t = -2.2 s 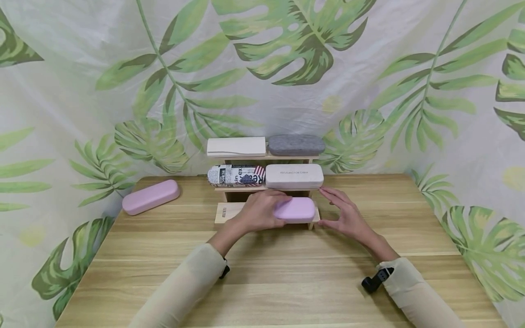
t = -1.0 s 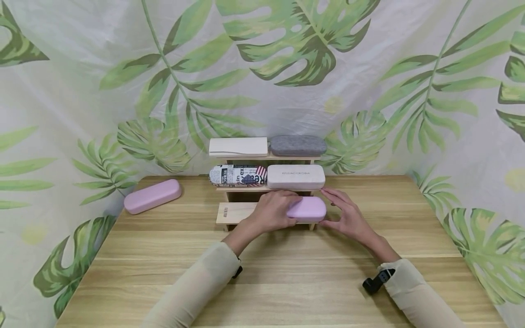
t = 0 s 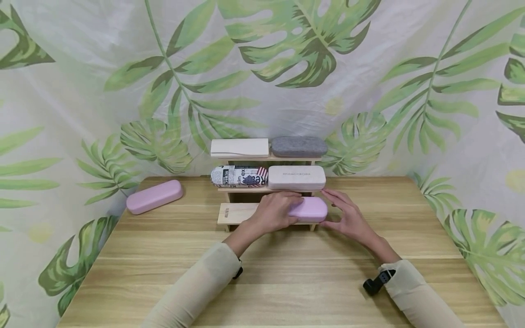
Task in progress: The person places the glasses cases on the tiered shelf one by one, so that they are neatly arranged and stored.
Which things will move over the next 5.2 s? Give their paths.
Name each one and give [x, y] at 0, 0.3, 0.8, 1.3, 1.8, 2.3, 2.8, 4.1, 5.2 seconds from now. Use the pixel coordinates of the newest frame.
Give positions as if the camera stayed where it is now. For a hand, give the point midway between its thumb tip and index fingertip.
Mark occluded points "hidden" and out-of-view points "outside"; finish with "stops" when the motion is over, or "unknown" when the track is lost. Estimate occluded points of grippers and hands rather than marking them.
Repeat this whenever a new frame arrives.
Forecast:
left hand: [292, 208] [292, 208] [291, 209] [280, 209] [259, 209] [242, 207] [225, 201] [178, 191] [165, 189]

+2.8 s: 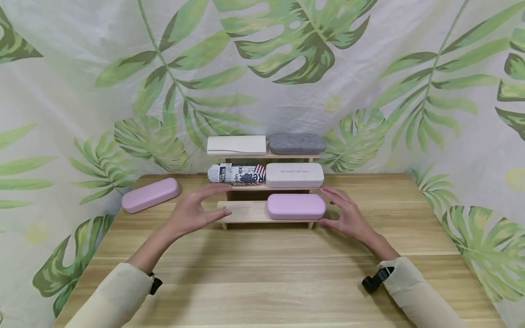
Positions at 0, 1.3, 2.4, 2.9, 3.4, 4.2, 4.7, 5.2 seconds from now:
pink glasses case: [151, 195] [151, 195] [152, 193] [152, 194] [152, 194] [155, 201] [158, 207] [160, 210]
left hand: [222, 200] [174, 189] [161, 187] [159, 188] [158, 188] [160, 197] [163, 203] [163, 206]

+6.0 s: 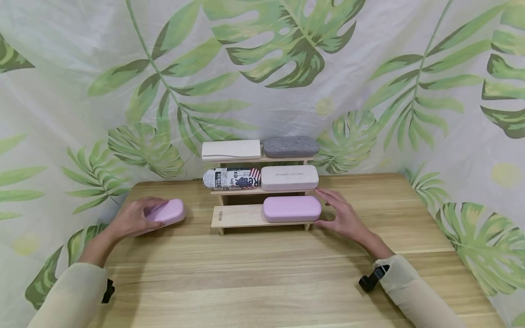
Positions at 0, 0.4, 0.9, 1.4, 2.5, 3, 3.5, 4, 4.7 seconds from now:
pink glasses case: [157, 216] [164, 214] [175, 213] [186, 213] [212, 214] [221, 214] [228, 213] [233, 213] [235, 212]
left hand: [158, 212] [165, 211] [176, 212] [186, 213] [211, 213] [220, 214] [229, 213] [233, 211] [235, 211]

